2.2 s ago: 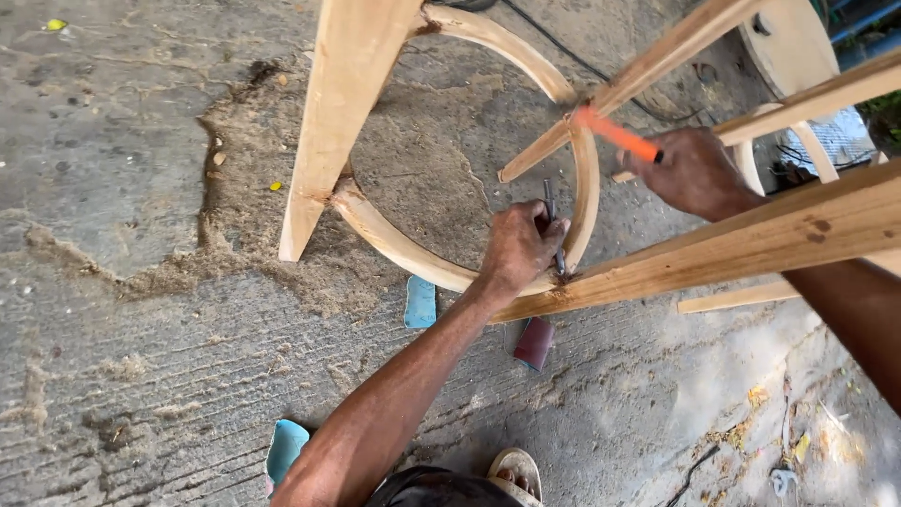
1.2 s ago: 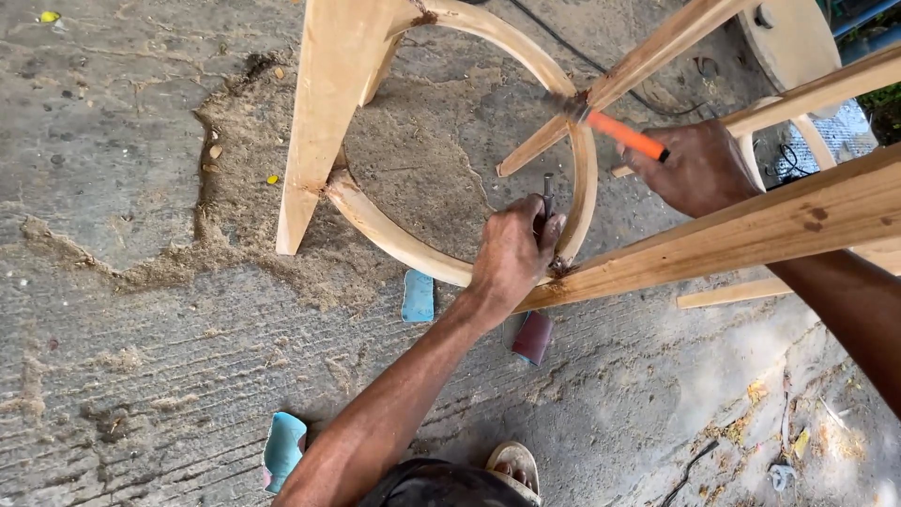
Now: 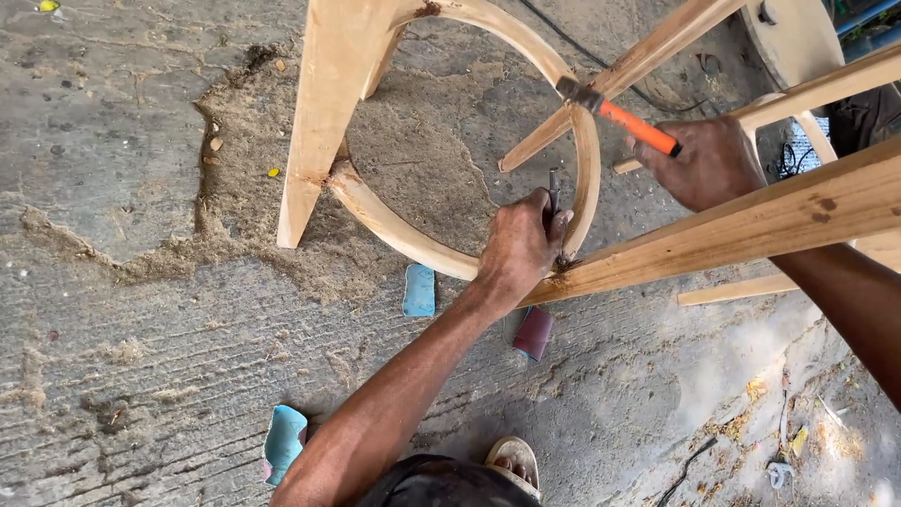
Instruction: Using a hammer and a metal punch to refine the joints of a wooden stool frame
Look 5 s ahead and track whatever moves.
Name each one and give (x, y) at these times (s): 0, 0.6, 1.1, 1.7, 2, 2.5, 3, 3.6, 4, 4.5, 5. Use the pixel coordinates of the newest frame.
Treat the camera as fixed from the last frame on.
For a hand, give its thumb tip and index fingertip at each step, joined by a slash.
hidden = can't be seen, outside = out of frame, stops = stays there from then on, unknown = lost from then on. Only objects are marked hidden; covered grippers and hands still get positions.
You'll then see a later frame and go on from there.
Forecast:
orange-handled hammer: (638, 128) (654, 120) (663, 110) (639, 124) (620, 155) (658, 110) (626, 159) (625, 160) (654, 136) (633, 133) (635, 137)
left hand: (567, 212)/(549, 223) (565, 202)/(555, 215) (568, 205)/(551, 215) (564, 206)/(552, 218) (569, 209)/(555, 219) (563, 203)/(557, 209) (570, 212)/(558, 214) (566, 213)/(557, 221) (549, 202)/(543, 204) (568, 218)/(545, 216) (561, 218)/(548, 223)
right hand: (638, 156)/(650, 137) (651, 148)/(670, 153) (655, 132)/(677, 160) (643, 148)/(656, 155) (648, 167)/(656, 155) (653, 132)/(674, 141) (655, 168)/(656, 145) (645, 166)/(654, 173) (650, 158)/(668, 171) (645, 156)/(654, 151) (652, 157)/(656, 160)

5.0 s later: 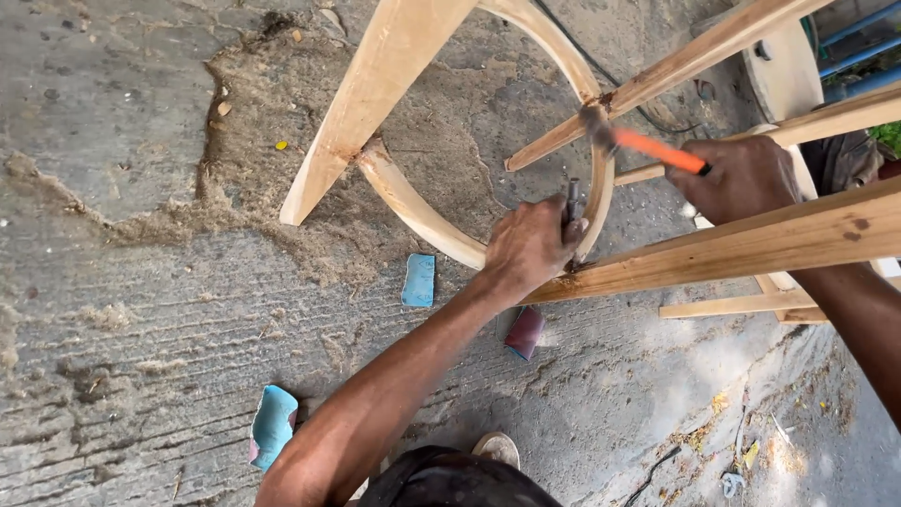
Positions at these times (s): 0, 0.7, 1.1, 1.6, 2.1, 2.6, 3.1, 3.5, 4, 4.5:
orange-handled hammer: (660, 149) (710, 125) (662, 155) (657, 175) (688, 139) (636, 181) (650, 178) (682, 150) (653, 177) (706, 134)
right hand: (675, 170)/(677, 173) (692, 141)/(703, 163) (672, 167)/(682, 184) (674, 179)/(677, 187) (674, 156)/(698, 188) (662, 184)/(666, 178) (676, 185)/(683, 184) (678, 166)/(690, 190) (682, 181)/(683, 166) (691, 154)/(710, 170)

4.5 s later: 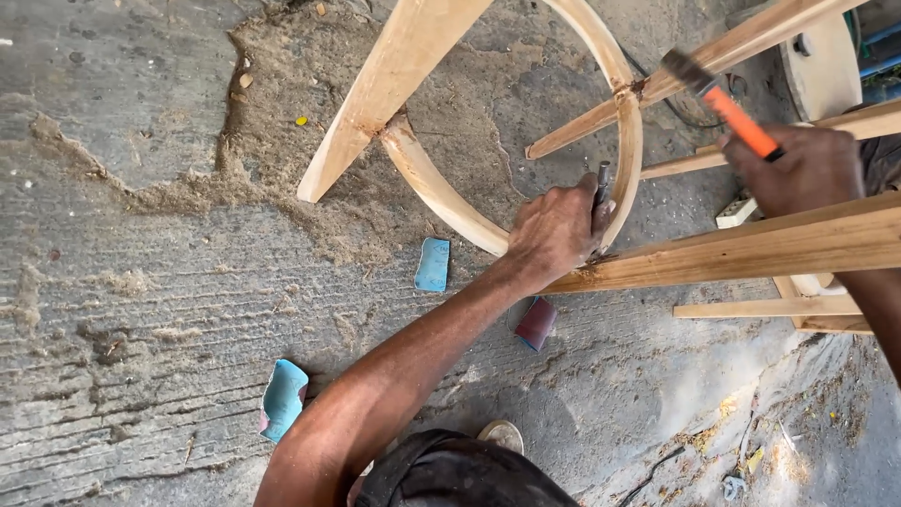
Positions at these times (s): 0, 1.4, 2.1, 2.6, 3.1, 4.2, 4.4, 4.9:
orange-handled hammer: (741, 121) (757, 188) (723, 313) (781, 368) (736, 400) (712, 363) (711, 370) (733, 332)
metal punch: (598, 204) (609, 211) (572, 306) (667, 390) (653, 349) (635, 306) (627, 299) (649, 300)
left hand: (609, 201)/(588, 201) (626, 225)/(610, 229) (585, 325)/(581, 317) (617, 390)/(646, 386) (661, 369)/(652, 343) (629, 302)/(646, 304) (634, 309)/(649, 323) (633, 301)/(651, 297)
right hand: (724, 142)/(742, 159) (727, 211)/(762, 251) (688, 319)/(690, 355) (735, 361)/(702, 366) (691, 385)/(696, 372) (673, 355)/(685, 328) (683, 357)/(685, 348) (688, 330)/(696, 315)

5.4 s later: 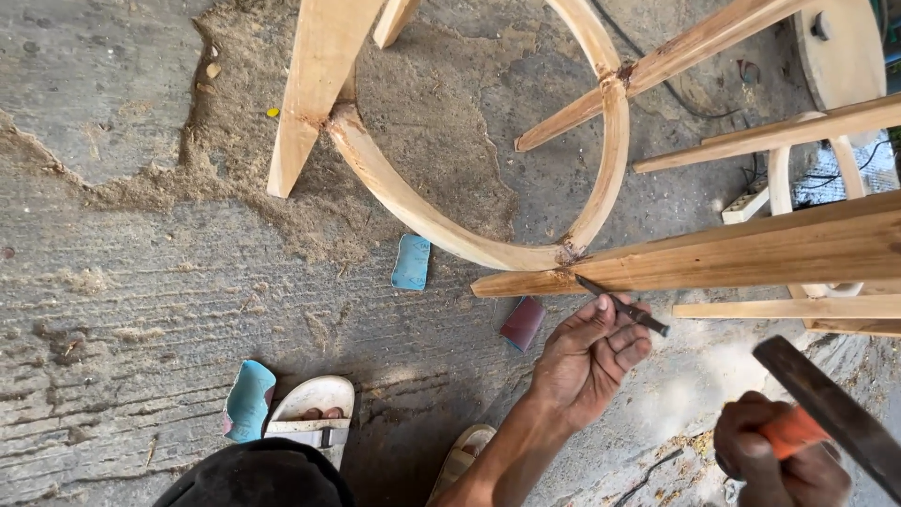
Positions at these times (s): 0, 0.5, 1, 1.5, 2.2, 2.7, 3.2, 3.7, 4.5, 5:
orange-handled hammer: (791, 431) (731, 395) (748, 394) (722, 382) (740, 395) (714, 381) (743, 379) (632, 410) (592, 421) (564, 405)
metal punch: (622, 306) (623, 296) (619, 295) (616, 288) (607, 295) (611, 289) (606, 313) (580, 320) (584, 311) (589, 309)
left hand: (609, 306)/(628, 301) (611, 298)/(627, 291) (613, 297)/(625, 289) (608, 296)/(620, 288) (604, 301)/(612, 293) (600, 295)/(610, 294) (594, 302)/(610, 308) (581, 321)/(591, 332) (587, 313)/(590, 316) (586, 309)/(595, 317)
right hand: (741, 429)/(722, 443) (713, 418)/(704, 438) (712, 409)/(706, 445) (704, 407)/(700, 443) (701, 404)/(706, 446) (691, 403)/(707, 449) (703, 395)/(698, 437) (609, 411)/(616, 442) (555, 398)/(542, 416) (527, 383)/(525, 407)

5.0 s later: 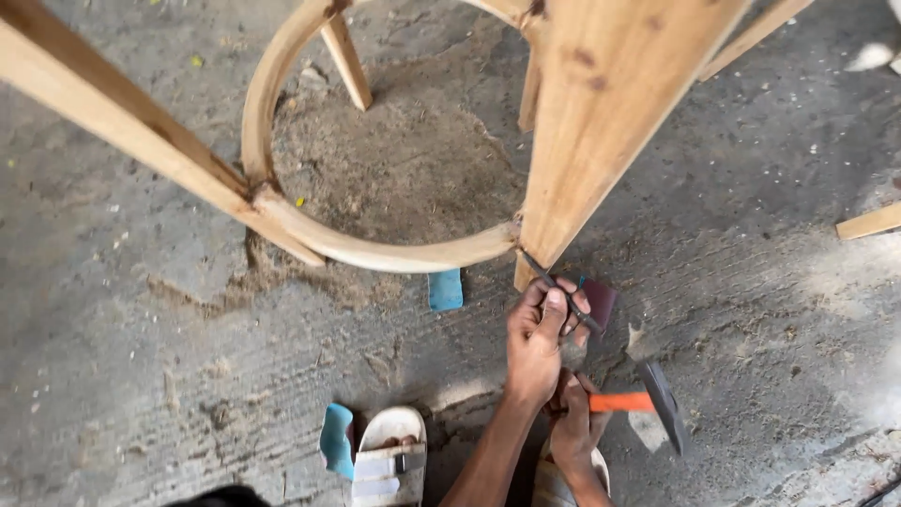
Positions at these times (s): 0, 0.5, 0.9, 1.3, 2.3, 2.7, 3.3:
orange-handled hammer: (618, 403) (601, 374) (613, 379) (647, 403) (652, 433) (652, 435) (624, 395)
right hand: (565, 384)/(569, 413) (568, 390)/(558, 393) (566, 387)/(578, 414) (591, 395)/(597, 426) (604, 407)/(594, 434) (589, 407)/(589, 430) (586, 395)/(588, 422)

